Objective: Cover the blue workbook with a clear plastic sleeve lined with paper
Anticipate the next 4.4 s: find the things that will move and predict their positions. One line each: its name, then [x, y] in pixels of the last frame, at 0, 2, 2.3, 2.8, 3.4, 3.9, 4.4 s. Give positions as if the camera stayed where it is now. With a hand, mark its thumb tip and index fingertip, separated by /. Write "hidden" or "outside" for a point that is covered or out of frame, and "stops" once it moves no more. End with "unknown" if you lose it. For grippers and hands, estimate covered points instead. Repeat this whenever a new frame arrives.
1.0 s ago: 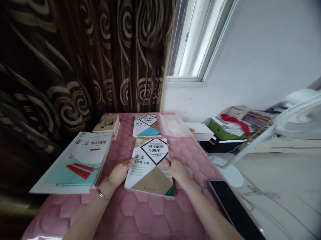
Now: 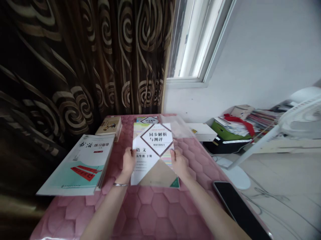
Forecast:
white and tan Chinese workbook: [153, 155] [152, 165] [152, 160] [152, 164] [135, 153] [89, 162] [89, 162]
left hand: [134, 149]/[134, 150] [140, 163]/[136, 164] [138, 157]/[135, 157] [140, 162]/[137, 162] [115, 149]/[113, 149] [65, 158]/[68, 158] [64, 159]/[68, 158]
right hand: [172, 150]/[170, 153] [164, 161]/[164, 164] [165, 155]/[164, 155] [164, 160]/[165, 162] [147, 149]/[146, 150] [99, 156]/[100, 159] [100, 159]/[102, 161]

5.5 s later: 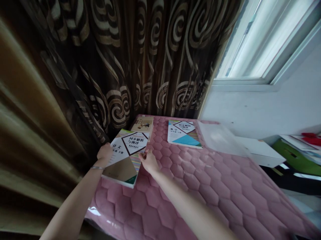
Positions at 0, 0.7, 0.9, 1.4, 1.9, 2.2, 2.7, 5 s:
clear plastic book sleeve: [220, 138] [220, 138] [220, 138] [220, 138] [220, 138] [221, 135] [222, 136] [207, 185]
left hand: [108, 148]/[111, 148] [108, 149]/[109, 150] [110, 147]/[111, 145] [174, 173]/[175, 167] [174, 170]/[175, 165] [174, 171]/[176, 165] [174, 171]/[176, 166] [161, 169]/[160, 167]
right hand: [140, 155]/[143, 152] [141, 157]/[143, 151] [140, 157]/[141, 151] [211, 182]/[202, 176] [222, 153]/[218, 151] [208, 147]/[212, 142] [217, 142]/[213, 143] unknown

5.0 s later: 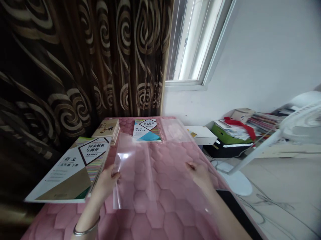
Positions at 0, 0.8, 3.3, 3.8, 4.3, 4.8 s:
blue and white math workbook: [147, 130] [147, 130] [151, 131] [177, 176] stops
clear plastic book sleeve: [160, 176] [166, 181] [152, 182] [145, 179] stops
left hand: [119, 173]/[119, 172] [155, 185]/[157, 171] [159, 189]/[157, 173] [152, 184]/[153, 172] [154, 182]/[152, 170] [155, 182]/[152, 169]

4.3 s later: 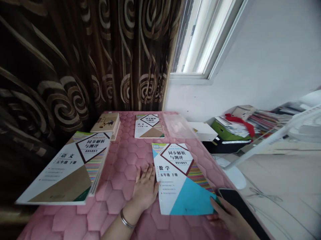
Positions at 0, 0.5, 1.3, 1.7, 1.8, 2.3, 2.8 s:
right hand: [208, 196]/[204, 196] [205, 190]/[200, 186] [205, 190]/[201, 185] [206, 190]/[202, 183] stops

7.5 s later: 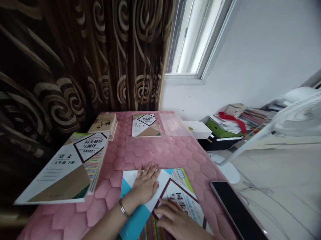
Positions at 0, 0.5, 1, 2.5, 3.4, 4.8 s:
blue and white math workbook: [160, 202] [160, 204] [162, 212] [157, 187] stops
clear plastic book sleeve: [154, 157] [154, 157] [154, 157] [147, 147] [146, 148] [149, 146]
left hand: [156, 182]/[161, 170] [147, 198]/[152, 191] [128, 185]/[126, 190] [126, 156]/[127, 154] [130, 157]/[131, 151] [133, 155]/[134, 150]
right hand: outside/[156, 226] outside [160, 179]/[161, 185] [132, 165]/[132, 159] [135, 155]/[136, 158] [136, 153]/[138, 155]

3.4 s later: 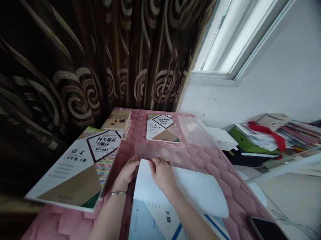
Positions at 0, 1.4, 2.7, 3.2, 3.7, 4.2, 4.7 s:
left hand: [146, 163]/[147, 156] [150, 164]/[151, 156] [148, 163]/[150, 154] [148, 165]/[150, 155] [147, 158]/[146, 157] [145, 159]/[142, 157] [147, 165]/[147, 147]
right hand: [151, 161]/[152, 165] [153, 159]/[155, 163] [181, 168]/[181, 172] [154, 163]/[155, 164] [157, 160]/[157, 163] [151, 160]/[150, 159] [151, 159]/[151, 161]

